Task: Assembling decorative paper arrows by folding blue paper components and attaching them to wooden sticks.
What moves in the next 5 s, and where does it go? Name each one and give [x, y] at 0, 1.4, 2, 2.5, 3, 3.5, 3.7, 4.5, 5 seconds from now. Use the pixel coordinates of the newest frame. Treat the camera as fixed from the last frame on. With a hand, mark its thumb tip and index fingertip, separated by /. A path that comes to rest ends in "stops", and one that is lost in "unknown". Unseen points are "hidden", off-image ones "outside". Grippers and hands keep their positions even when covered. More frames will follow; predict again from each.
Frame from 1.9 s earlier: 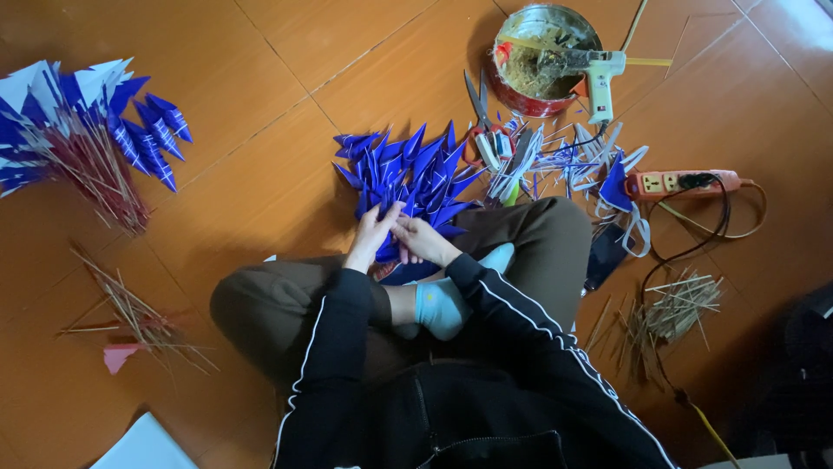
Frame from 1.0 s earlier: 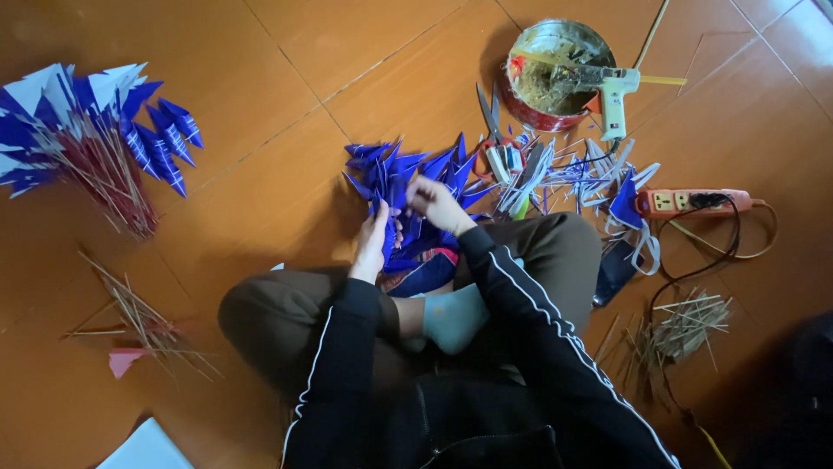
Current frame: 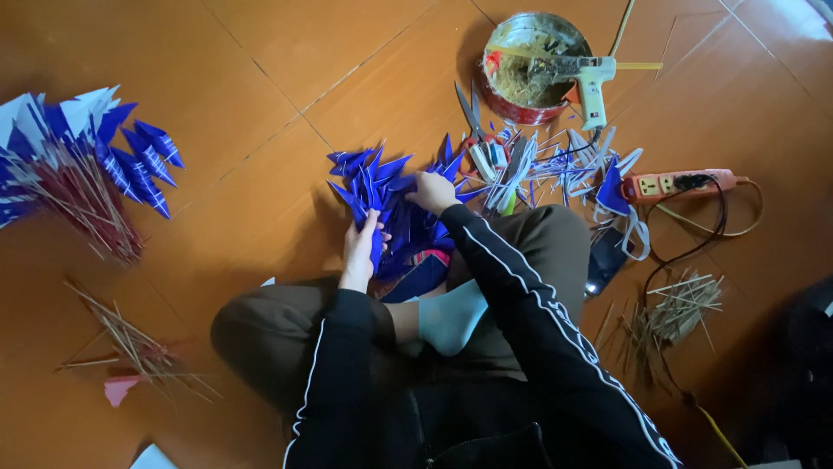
left hand: [372, 208]/[377, 215] [400, 221]/[391, 210] [389, 209]/[391, 213] [394, 215]/[389, 213] [396, 215]/[389, 210] [394, 207]/[395, 210] [362, 201]/[371, 210] [370, 205]/[376, 215] [377, 205]/[381, 214]
right hand: [406, 199]/[417, 186] [411, 199]/[410, 211] [392, 219]/[404, 235] [401, 209]/[405, 229] [395, 225]/[396, 235] [393, 232]/[395, 246] [376, 253]/[371, 218] [442, 184]/[447, 176] [432, 172]/[434, 172]

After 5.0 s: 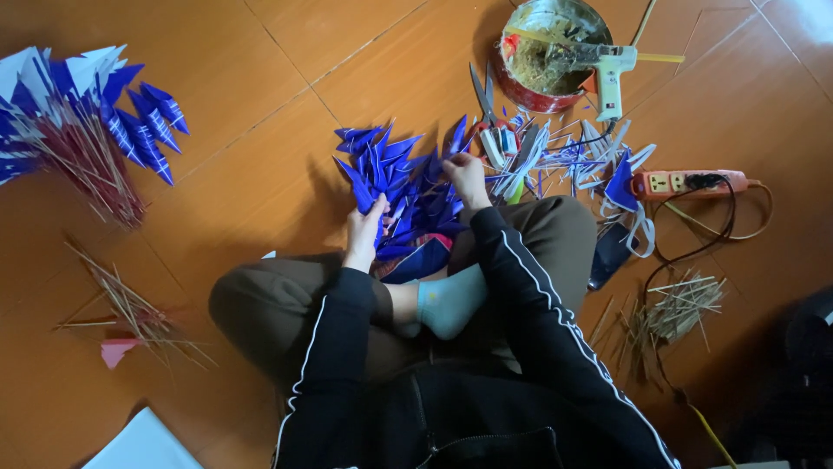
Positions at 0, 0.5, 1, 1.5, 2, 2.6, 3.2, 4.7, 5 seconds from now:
stack of folded blue paper cones: [368, 208] [383, 208] [397, 214] [394, 215] [385, 219] [385, 227] [375, 217] [208, 176] [158, 165]
left hand: [382, 194]/[385, 202] [404, 209]/[396, 216] [412, 224]/[401, 223] [412, 225]/[403, 230] [387, 185]/[393, 201] [397, 193]/[402, 202] [364, 185]/[378, 194] [221, 167]/[212, 174] [158, 157]/[144, 169]
right hand: [439, 164]/[441, 164] [426, 181]/[429, 183] [423, 169]/[426, 170] [409, 189]/[413, 187] [404, 195]/[408, 204] [398, 224]/[404, 238] [373, 242]/[379, 194] [385, 237]/[380, 207] [387, 237]/[379, 212]

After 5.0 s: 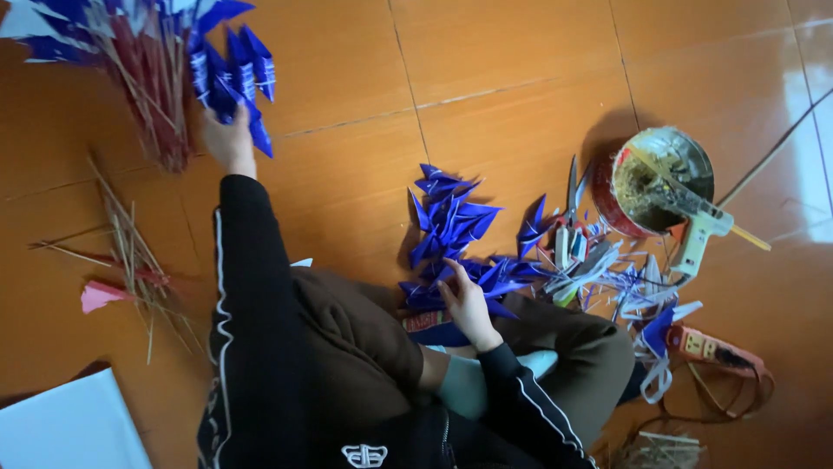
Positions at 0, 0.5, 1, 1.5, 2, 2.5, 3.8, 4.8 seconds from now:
stack of folded blue paper cones: [241, 111] [291, 146] stops
folded blue paper cone: [532, 224] [532, 224] [535, 234] [540, 233] [501, 226] hidden hidden hidden
left hand: [242, 102]/[221, 105] [364, 162]/[358, 146] [452, 293]/[453, 287] [455, 285]/[455, 280] [456, 286]/[457, 280] [457, 287]/[457, 280] [446, 251]/[457, 263] [454, 259]/[464, 257]
right hand: [440, 288]/[443, 260] [465, 282]/[462, 264] [508, 252]/[522, 241] [518, 239]/[517, 235] [484, 238]/[484, 235] [467, 251]/[468, 246] [532, 266]/[536, 262] [515, 261]/[509, 252]

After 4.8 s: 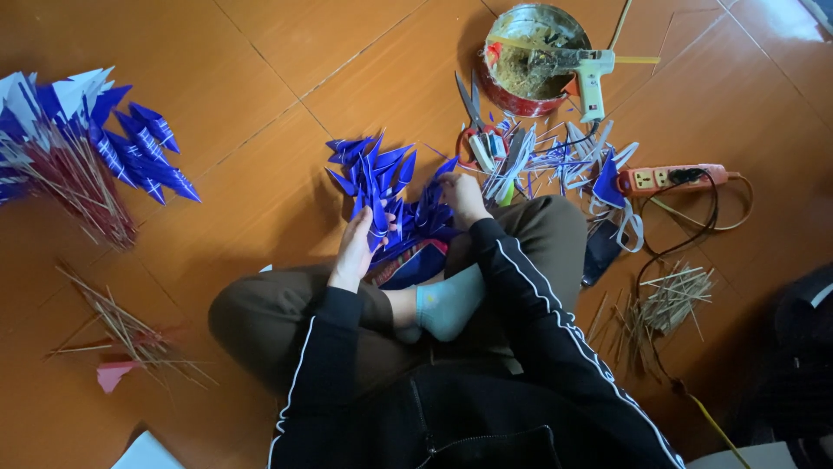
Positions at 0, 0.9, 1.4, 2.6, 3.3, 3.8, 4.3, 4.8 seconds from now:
folded blue paper cone: hidden hidden hidden [425, 198] [419, 171] hidden hidden hidden
right hand: [443, 186]/[435, 182] [427, 193]/[429, 194] [433, 180]/[432, 176] [425, 223]/[424, 219] [398, 184]/[404, 185] [387, 222]/[383, 227] [402, 198]/[402, 208] [439, 195]/[447, 200]

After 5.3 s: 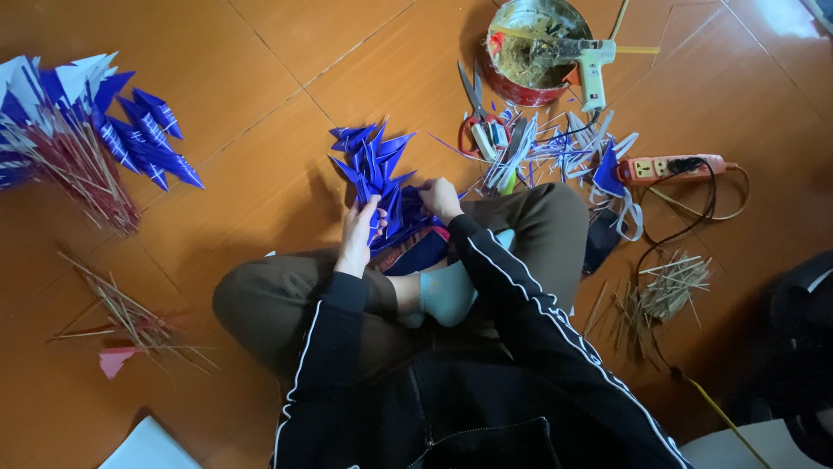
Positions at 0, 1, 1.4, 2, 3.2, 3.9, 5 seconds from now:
left hand: [377, 194]/[378, 196] [390, 204]/[381, 198] [388, 201]/[378, 201] [390, 200]/[389, 204] [390, 198]/[394, 208] [375, 197]/[373, 204] [376, 192]/[376, 199]
right hand: [418, 195]/[417, 194] [394, 205]/[390, 204] [392, 203]/[390, 214] [392, 229]/[392, 239] [389, 220]/[391, 212] [390, 226]/[393, 223] [415, 208]/[407, 198]

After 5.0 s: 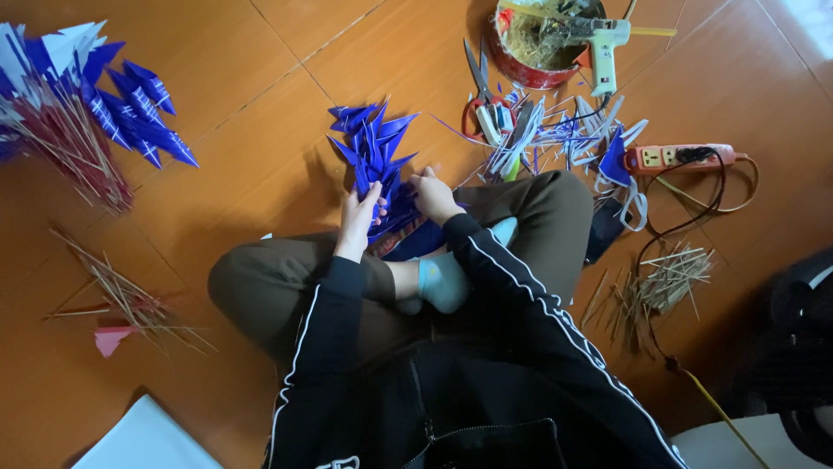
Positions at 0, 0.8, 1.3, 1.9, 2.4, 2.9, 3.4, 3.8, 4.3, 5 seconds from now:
stack of folded blue paper cones: [368, 198] [370, 195] [372, 195] [379, 203] [376, 206] [355, 199] [365, 203] [367, 197] [348, 194] [374, 194]
folded blue paper cone: hidden hidden hidden hidden hidden hidden [398, 158] [398, 164] [388, 179] [402, 173]
left hand: [379, 180]/[379, 188] [383, 183]/[382, 189] [383, 184]/[382, 189] [381, 174]/[389, 188] [377, 174]/[381, 183] [350, 172]/[352, 182] [366, 177]/[374, 188] [373, 180]/[377, 193] [352, 171]/[356, 181] [388, 181]/[387, 189]
right hand: [418, 197]/[411, 187] [419, 160]/[415, 166] [407, 192]/[402, 171] [392, 192]/[391, 171] [382, 208]/[384, 200] [408, 170]/[401, 165] [405, 165]/[397, 161] [406, 174]/[399, 168] [386, 176]/[389, 172] [406, 160]/[407, 159]

